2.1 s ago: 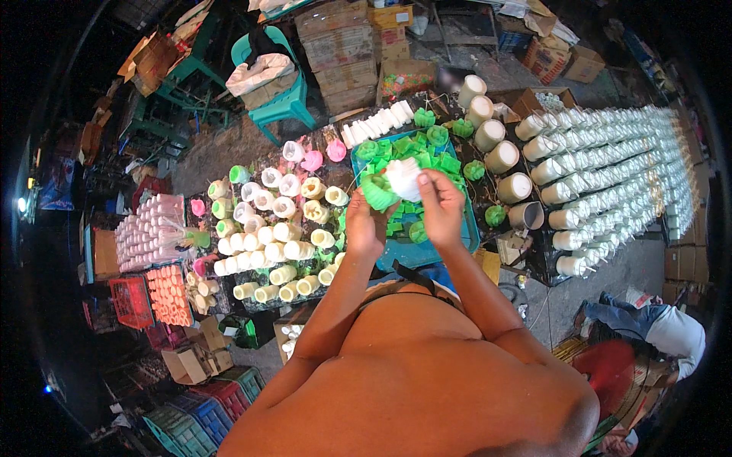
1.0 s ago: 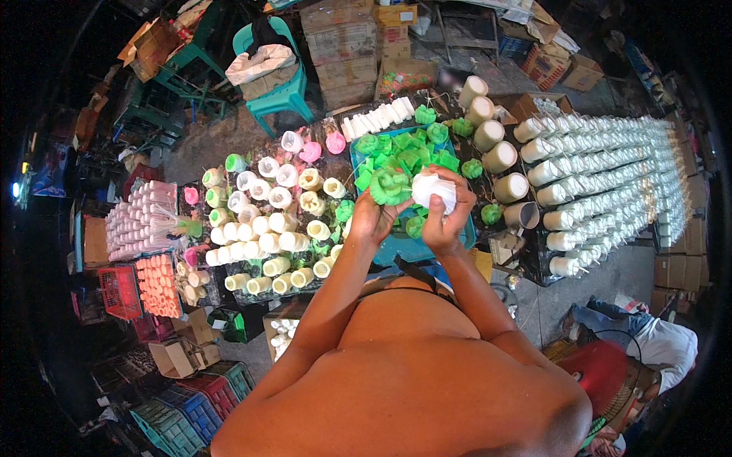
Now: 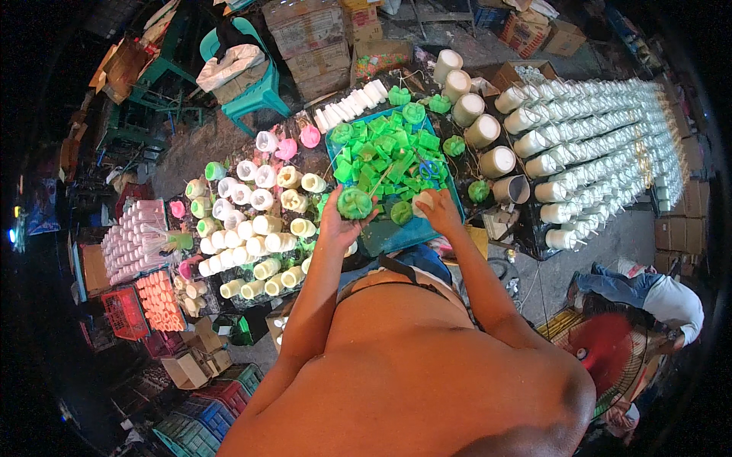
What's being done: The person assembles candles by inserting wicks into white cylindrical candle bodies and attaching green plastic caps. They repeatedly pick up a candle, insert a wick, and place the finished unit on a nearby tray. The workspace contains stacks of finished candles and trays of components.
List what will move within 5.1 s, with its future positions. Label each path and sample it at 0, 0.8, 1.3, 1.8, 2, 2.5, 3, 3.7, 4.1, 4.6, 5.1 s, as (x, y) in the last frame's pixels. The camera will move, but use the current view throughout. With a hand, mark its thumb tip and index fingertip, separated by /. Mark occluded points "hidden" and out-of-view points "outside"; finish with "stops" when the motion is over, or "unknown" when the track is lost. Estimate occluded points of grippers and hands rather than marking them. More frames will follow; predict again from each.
green flower-shaped candle: (353, 205) (458, 176) (462, 166) stops
green flower-shaped candle: (213, 170) (213, 170) (213, 170) (213, 170) (213, 170) (211, 167) (220, 201) (305, 189) (333, 180) (352, 193) (359, 203)
white silicone mold: (216, 173) (216, 173) (216, 173) (216, 173) (216, 173) (214, 167) (224, 202) (308, 190) (335, 182) (350, 177) (357, 174)
left hand: (337, 185)/(359, 188) (411, 179)/(413, 184) (324, 200)/(330, 200) (236, 229)/(242, 209) (231, 230)/(224, 220) (215, 276)/(218, 267) (217, 202)/(227, 188) (280, 186)/(298, 164) (311, 177)/(326, 159) (313, 182)/(332, 167) (331, 174)/(351, 165)
right hand: (419, 208)/(424, 196) (451, 185)/(466, 169) (457, 174)/(470, 162) (240, 236)/(229, 217) (221, 185)/(224, 162) (219, 174)/(211, 155) (225, 216)/(217, 183) (317, 178)/(309, 156) (352, 167)/(346, 148) (379, 155)/(373, 164) (379, 144)/(365, 153)

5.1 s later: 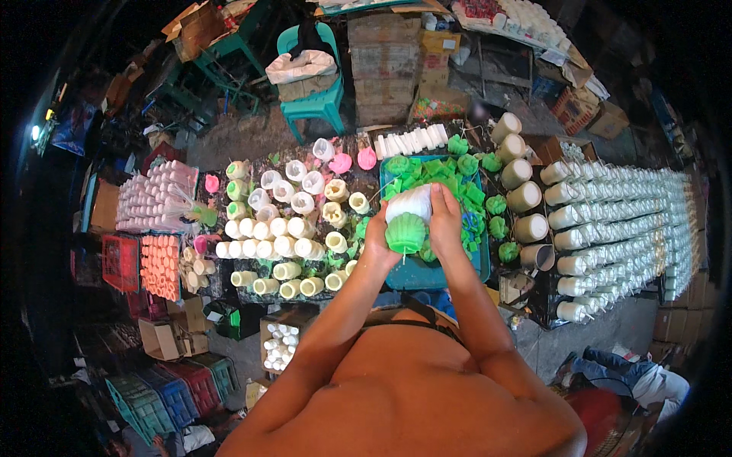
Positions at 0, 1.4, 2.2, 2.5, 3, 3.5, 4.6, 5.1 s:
green flower-shaped candle: (405, 233) (396, 185) (363, 212) (367, 211) (374, 206) (413, 225) hidden hidden
white silicone mold: (409, 206) (421, 192) (381, 210) (391, 210) (477, 194) (476, 233) (447, 213) (451, 221)
left hand: (383, 200)/(403, 196) (376, 196)/(380, 189) (358, 208)/(368, 197) (365, 208)/(372, 195) (368, 202)/(374, 193) (410, 207)/(418, 213) (431, 206)/(441, 213) (439, 215)/(437, 209)
right hand: (438, 183)/(422, 188) (395, 201)/(426, 166) (373, 225)/(381, 187) (385, 223)/(388, 188) (467, 196)/(479, 174) (481, 234)/(482, 216) (461, 214)/(457, 206) (462, 226)/(467, 209)

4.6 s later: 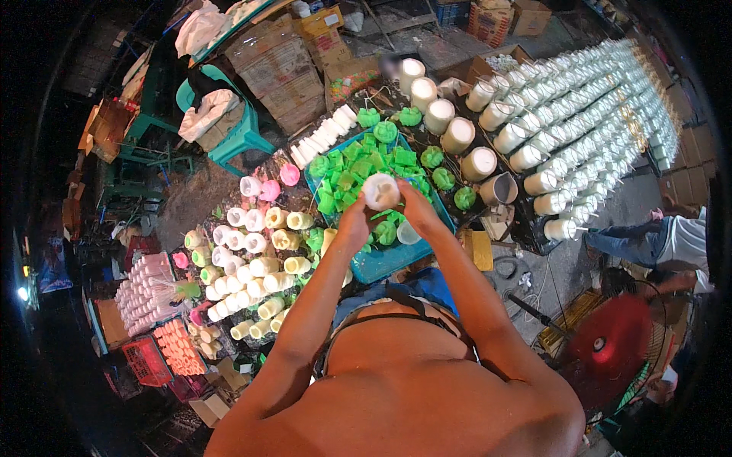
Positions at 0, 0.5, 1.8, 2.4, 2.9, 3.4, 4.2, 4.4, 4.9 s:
white silicone mold: (408, 233) (408, 233) (408, 233) (408, 233) (408, 233) (408, 233) (405, 240) (386, 229) (378, 228)
white silicone mold: (381, 192) (388, 198) (427, 137) (419, 138) stops
thin metal needle: hidden hidden hidden hidden (416, 241) (418, 234) (421, 220) (422, 216) (411, 227)
left hand: (362, 193)/(377, 194) (375, 197)/(371, 193) (378, 254)/(364, 230) (364, 244)/(355, 234) (359, 249)/(356, 241) (377, 245)/(371, 235) (387, 215)/(407, 216) (392, 218)/(373, 195) (382, 237)/(371, 206)
right hand: (393, 188)/(388, 180) (399, 199)/(395, 181) (403, 142)/(405, 137) (416, 163)/(414, 160) (418, 241)/(418, 236) (444, 234)/(449, 228) (416, 245)/(419, 230) (425, 229)/(426, 213) (425, 231)/(422, 225)

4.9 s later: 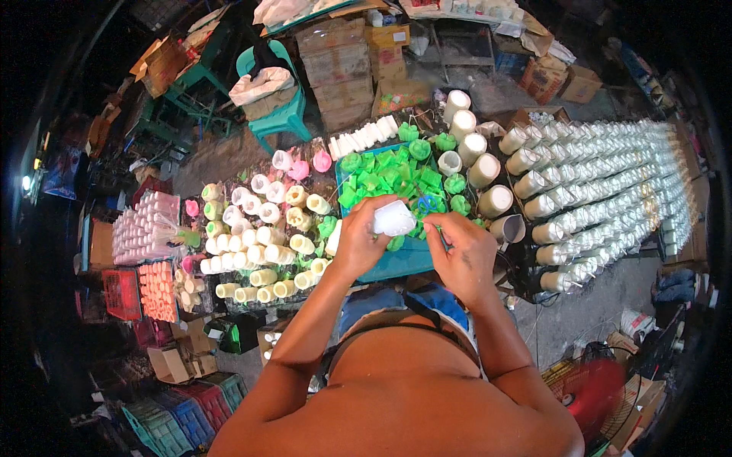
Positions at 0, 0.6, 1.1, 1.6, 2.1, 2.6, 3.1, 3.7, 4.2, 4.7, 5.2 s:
white silicone mold: (393, 218) (384, 222) (344, 215) (304, 218) (300, 217) (286, 221) (244, 254) (216, 277) (213, 285) (215, 293) (221, 289)
thin metal needle: (423, 222) (413, 212) (364, 220) (311, 225) (307, 216) (293, 213) (252, 250) (212, 277) (211, 283) (210, 289) (218, 282)
left hand: (394, 230)/(393, 197) (401, 226)/(377, 182) (345, 219)/(347, 188) (306, 230)/(301, 206) (303, 232)/(295, 199) (300, 222)/(283, 193) (259, 250)/(233, 227) (223, 283)/(207, 264) (221, 288)/(200, 269) (227, 292)/(194, 273) (235, 290)/(188, 262)
right hand: (435, 228)/(434, 222) (424, 221)/(425, 216) (380, 219)/(383, 214) (328, 222)/(335, 226) (322, 222)/(331, 226) (306, 220)/(312, 219) (263, 248)/(259, 243) (221, 273)/(220, 272) (221, 282)/(222, 279) (219, 287)/(217, 282) (227, 279)/(224, 275)

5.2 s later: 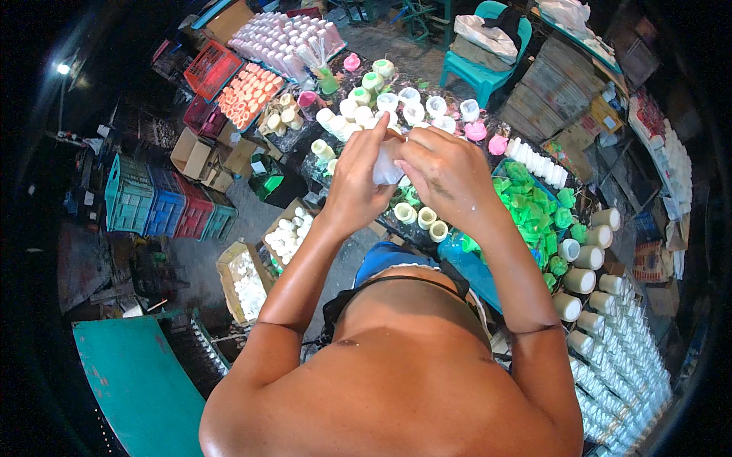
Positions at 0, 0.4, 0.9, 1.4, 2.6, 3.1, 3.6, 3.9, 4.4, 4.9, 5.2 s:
white silicone mold: (387, 163) (391, 163) (399, 165) (401, 166) (436, 197) (462, 198) (463, 200) (462, 202) (468, 205) (475, 202) (474, 201)
candle wick: hidden hidden hidden hidden hidden (546, 250) (493, 224) (470, 232) (478, 232) (536, 250) (482, 213)
left hand: (389, 175)/(390, 110) (394, 174)/(398, 112) (405, 177)/(404, 122) (413, 177)/(413, 137) (428, 177)/(451, 184) (461, 178)/(478, 187) (467, 176)/(495, 193) (466, 178)/(492, 192) (476, 187)/(492, 195) (471, 184)/(488, 189) (467, 183)/(487, 193)
right hand: (410, 164)/(412, 158) (411, 164)/(415, 157) (422, 164)/(427, 158) (423, 168)/(427, 164) (542, 259)/(544, 259) (558, 242)/(558, 237) (487, 247)/(491, 231) (473, 247)/(476, 234) (484, 248)/(489, 236) (549, 257)/(554, 259) (488, 223)/(490, 221)

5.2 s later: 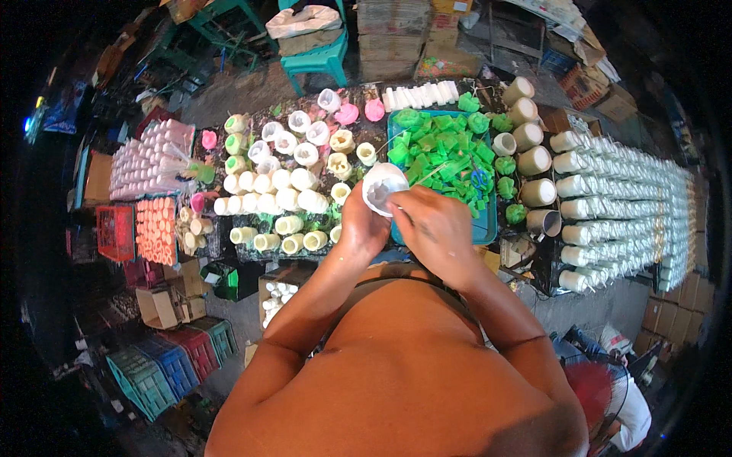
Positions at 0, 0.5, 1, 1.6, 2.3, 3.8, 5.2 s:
white silicone mold: (384, 189) (402, 188) (444, 195) (436, 199) (431, 204) (430, 220) (413, 245)
left hand: (366, 178)/(390, 172) (380, 180)/(395, 177) (432, 180)/(437, 184) (420, 183)/(424, 187) (419, 190)/(432, 194) (428, 200)/(436, 200) (449, 209)/(447, 219)
right hand: (405, 209)/(405, 206) (400, 206)/(410, 201) (432, 210)/(444, 210) (432, 210)/(440, 207) (428, 224)/(434, 225) (446, 236)/(452, 243) (518, 182)/(502, 179)

